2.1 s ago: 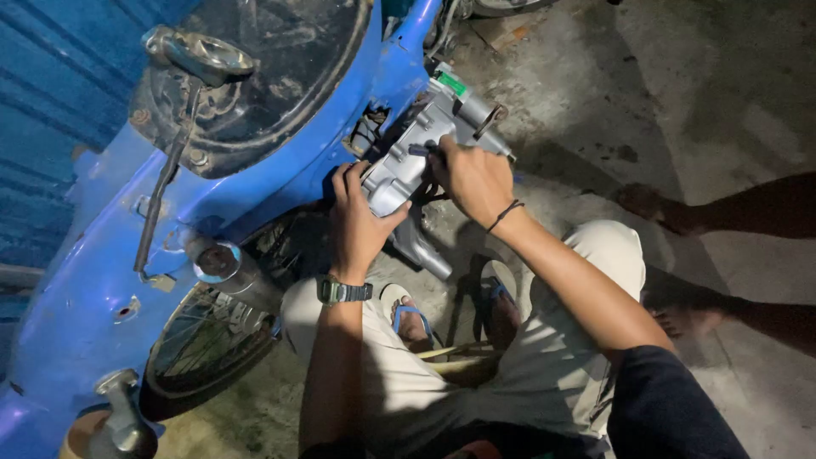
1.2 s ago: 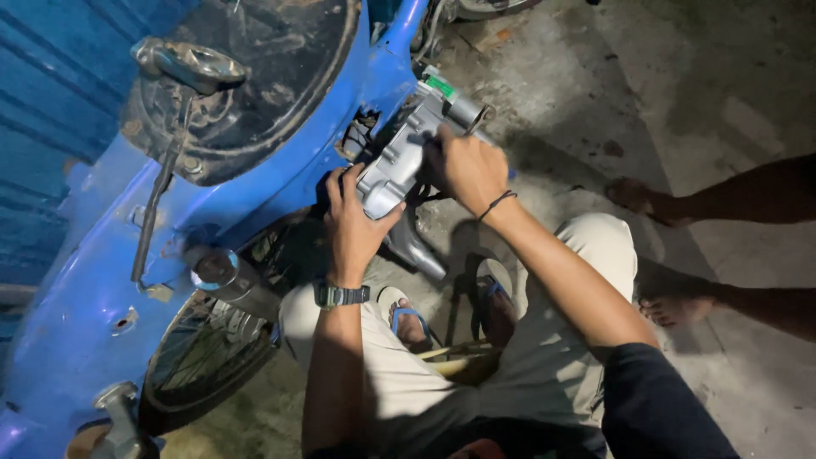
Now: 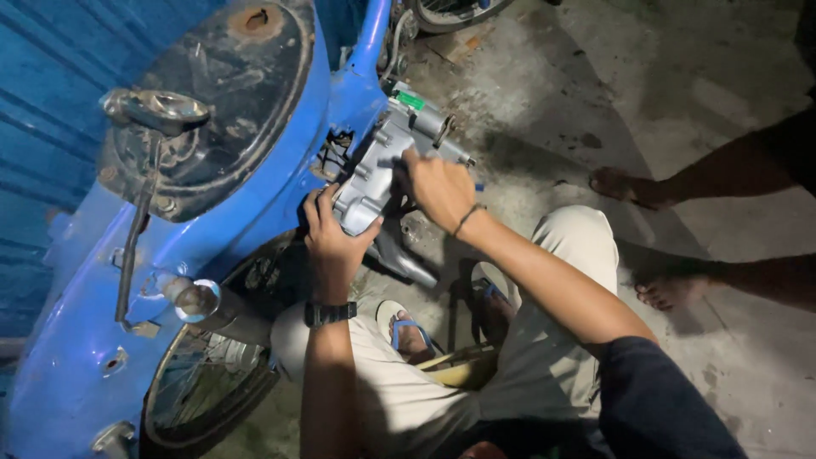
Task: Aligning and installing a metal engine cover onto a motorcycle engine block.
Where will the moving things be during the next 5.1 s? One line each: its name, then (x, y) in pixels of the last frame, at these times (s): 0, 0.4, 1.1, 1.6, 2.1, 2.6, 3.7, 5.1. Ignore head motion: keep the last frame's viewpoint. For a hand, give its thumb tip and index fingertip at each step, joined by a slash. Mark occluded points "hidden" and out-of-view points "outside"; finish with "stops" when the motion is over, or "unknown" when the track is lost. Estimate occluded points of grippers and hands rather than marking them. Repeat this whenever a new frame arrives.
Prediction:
right hand: (404, 172)/(409, 166) (405, 173)/(411, 165) (408, 177)/(413, 168) (413, 159)/(416, 150) (404, 180)/(411, 173) (403, 181)/(410, 175) (410, 165)/(418, 158) (408, 173)/(415, 166)

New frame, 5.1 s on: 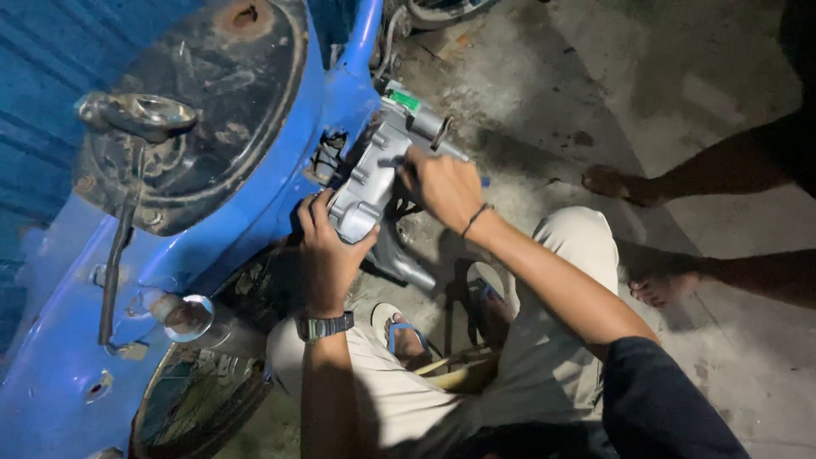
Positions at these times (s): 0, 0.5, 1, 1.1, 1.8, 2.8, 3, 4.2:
slim blue and black hand tool: (404, 164) (401, 174) (404, 163) (394, 185) (404, 167) (411, 153) (395, 186) (403, 169)
right hand: (406, 175)/(413, 167) (403, 184)/(412, 179) (403, 175)/(413, 170) (396, 191)/(410, 189) (405, 176)/(416, 172) (410, 168)/(420, 157) (398, 194)/(406, 188) (400, 184)/(412, 170)

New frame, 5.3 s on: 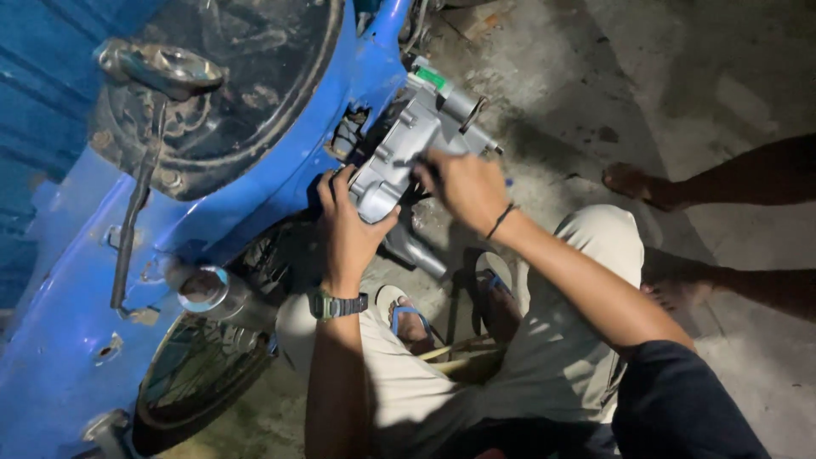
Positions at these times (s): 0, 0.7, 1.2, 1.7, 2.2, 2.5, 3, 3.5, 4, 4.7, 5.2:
slim blue and black hand tool: (420, 164) (428, 148) (419, 164) (436, 137) (412, 173) (418, 163) (431, 149) (424, 155) (431, 144) (427, 149) (418, 164)
right hand: (421, 171)/(431, 168) (426, 159)/(437, 154) (424, 176)/(432, 169) (440, 143)/(452, 137) (417, 179)/(426, 178) (420, 174)/(429, 167) (430, 160)/(440, 152) (424, 165)/(435, 159) (434, 150)/(445, 146) (427, 158)/(437, 154) (418, 177)/(427, 170)

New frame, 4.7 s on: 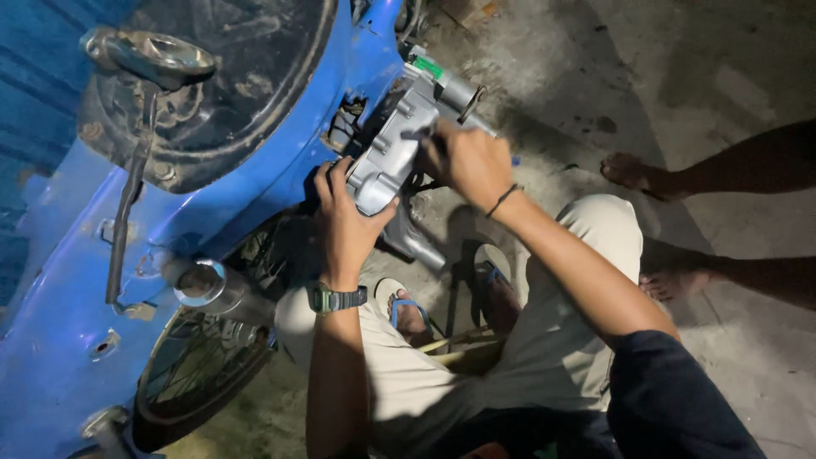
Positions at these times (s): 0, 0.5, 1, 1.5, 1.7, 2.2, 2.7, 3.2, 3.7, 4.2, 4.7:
slim blue and black hand tool: (426, 139) (416, 155) (430, 134) (417, 154) (437, 125) (412, 163) (433, 130) (423, 145) (421, 147) (432, 133) (413, 156)
right hand: (425, 149)/(436, 145) (417, 168)/(425, 161) (430, 146)/(438, 137) (419, 167)/(429, 159) (439, 132)/(451, 125) (417, 170)/(424, 166) (433, 139)/(443, 134) (425, 157)/(433, 155) (424, 158)/(433, 156) (432, 134)/(441, 135) (416, 159)/(423, 157)

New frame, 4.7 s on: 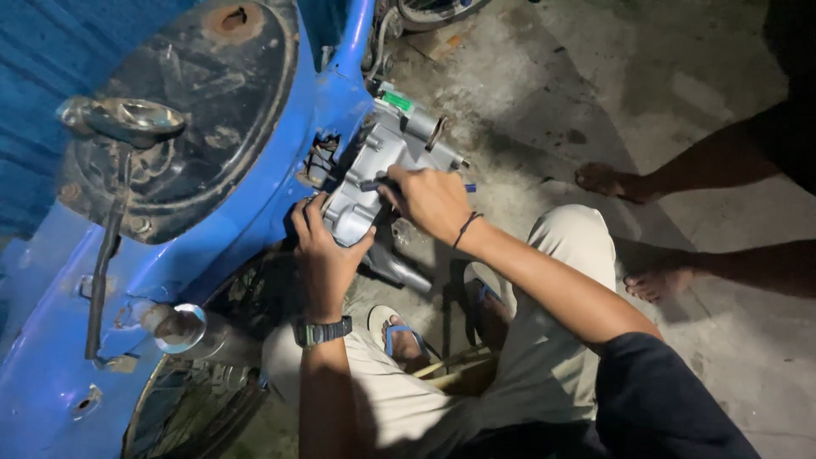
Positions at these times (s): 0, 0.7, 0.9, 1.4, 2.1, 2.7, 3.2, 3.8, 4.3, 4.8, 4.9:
slim blue and black hand tool: (386, 185) (384, 191) (399, 162) (387, 189) (401, 167) (399, 172) (402, 165) (406, 155) (387, 187) (401, 159) (395, 171)
right hand: (388, 187)/(396, 185) (382, 195)/(389, 189) (396, 164)/(405, 160) (388, 193)/(395, 190) (401, 170)/(412, 166) (400, 178)/(411, 172) (401, 171)/(415, 168) (406, 161)/(422, 158) (390, 189)/(403, 190) (403, 162)/(415, 160) (397, 178)/(409, 181)

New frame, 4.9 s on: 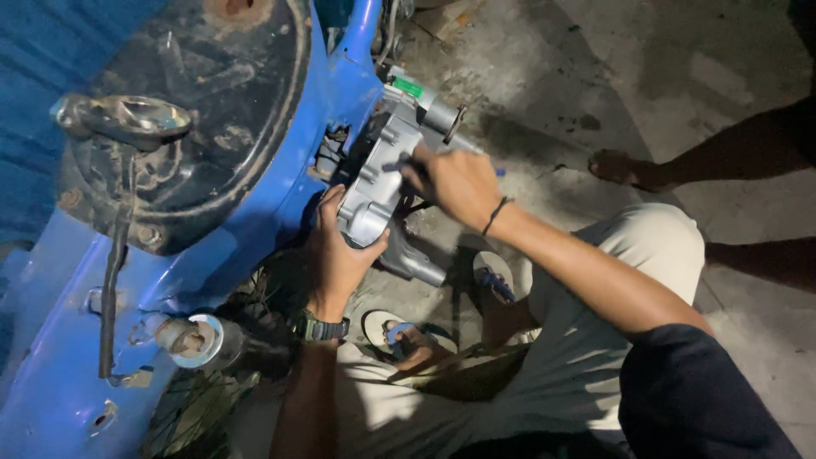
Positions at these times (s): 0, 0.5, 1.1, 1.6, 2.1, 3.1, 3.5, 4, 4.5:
slim blue and black hand tool: (411, 164) (414, 160) (405, 176) (420, 147) (401, 182) (407, 169) (420, 149) (416, 158) (406, 167)
right hand: (412, 172)/(424, 175) (417, 167)/(428, 167) (405, 183)/(416, 182) (423, 153)/(436, 147) (405, 188)/(416, 183) (406, 175)/(421, 175) (429, 158)/(433, 145) (424, 165)/(433, 147) (412, 169)/(420, 171)

